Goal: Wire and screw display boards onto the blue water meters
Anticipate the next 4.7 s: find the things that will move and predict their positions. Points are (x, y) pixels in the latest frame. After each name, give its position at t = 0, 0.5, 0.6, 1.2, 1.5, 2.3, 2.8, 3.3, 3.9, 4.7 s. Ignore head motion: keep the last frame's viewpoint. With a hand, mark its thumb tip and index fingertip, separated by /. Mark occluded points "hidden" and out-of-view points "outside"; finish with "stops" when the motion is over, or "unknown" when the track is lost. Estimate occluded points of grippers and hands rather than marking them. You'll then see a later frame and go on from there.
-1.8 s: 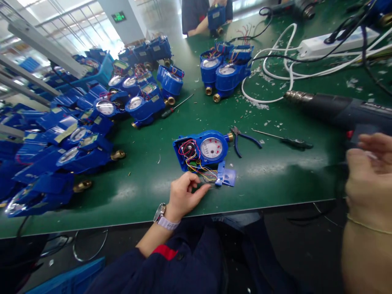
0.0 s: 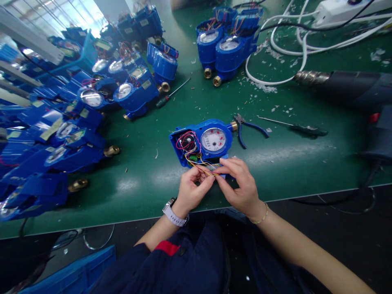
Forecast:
left hand: (216, 176)/(211, 176) (212, 175)/(210, 176) (213, 175)/(211, 175) (208, 172)/(208, 175) (209, 173)/(208, 172) (205, 171)/(205, 175) (207, 173)/(207, 177) (206, 173)/(207, 176) (208, 175)/(208, 177) (209, 176)/(209, 184)
right hand: (218, 175)/(217, 160) (218, 175)/(218, 160) (218, 175)/(218, 160) (219, 175)/(219, 159) (219, 175)/(218, 159) (214, 176)/(212, 176) (212, 176)/(210, 180) (210, 175)/(210, 181) (215, 175)/(213, 180) (212, 178)/(211, 181)

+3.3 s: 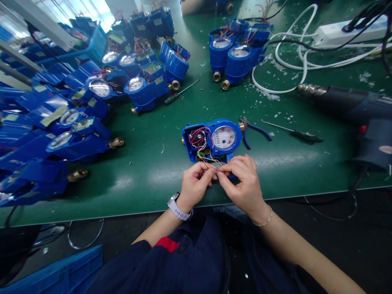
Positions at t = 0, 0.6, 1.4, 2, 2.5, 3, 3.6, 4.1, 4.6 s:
left hand: (217, 168)/(215, 171) (218, 170)/(217, 173) (220, 170)/(217, 179) (220, 170)/(217, 180) (218, 169)/(217, 178) (216, 167)/(216, 174) (221, 169)/(215, 177) stops

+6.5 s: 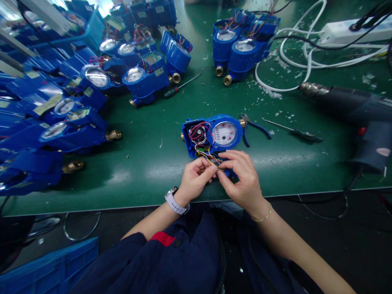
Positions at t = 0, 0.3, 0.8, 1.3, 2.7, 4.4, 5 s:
gray heat gun: (356, 109) (356, 109) (356, 109) (356, 109) outside hidden hidden
blue display board with wires: (229, 171) (230, 171) (230, 169) (229, 169) (239, 161) stops
left hand: (220, 166)/(213, 173) (221, 167)/(213, 173) (222, 168)/(217, 173) (221, 167)/(214, 174) (235, 158)/(229, 163) (177, 170)/(181, 165) (176, 170)/(181, 166)
right hand: (220, 169)/(219, 170) (221, 168)/(220, 173) (224, 168)/(223, 175) (223, 171)/(222, 174) (376, 149)/(378, 150) unknown

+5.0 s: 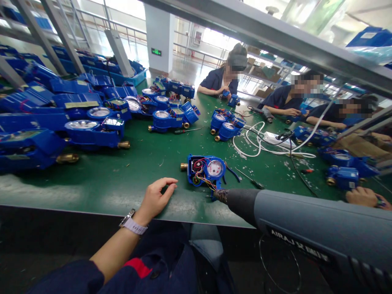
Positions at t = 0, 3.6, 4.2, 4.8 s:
left hand: (174, 184)/(177, 183) (188, 183)/(192, 181) (207, 181)/(210, 182) (210, 183)/(210, 184)

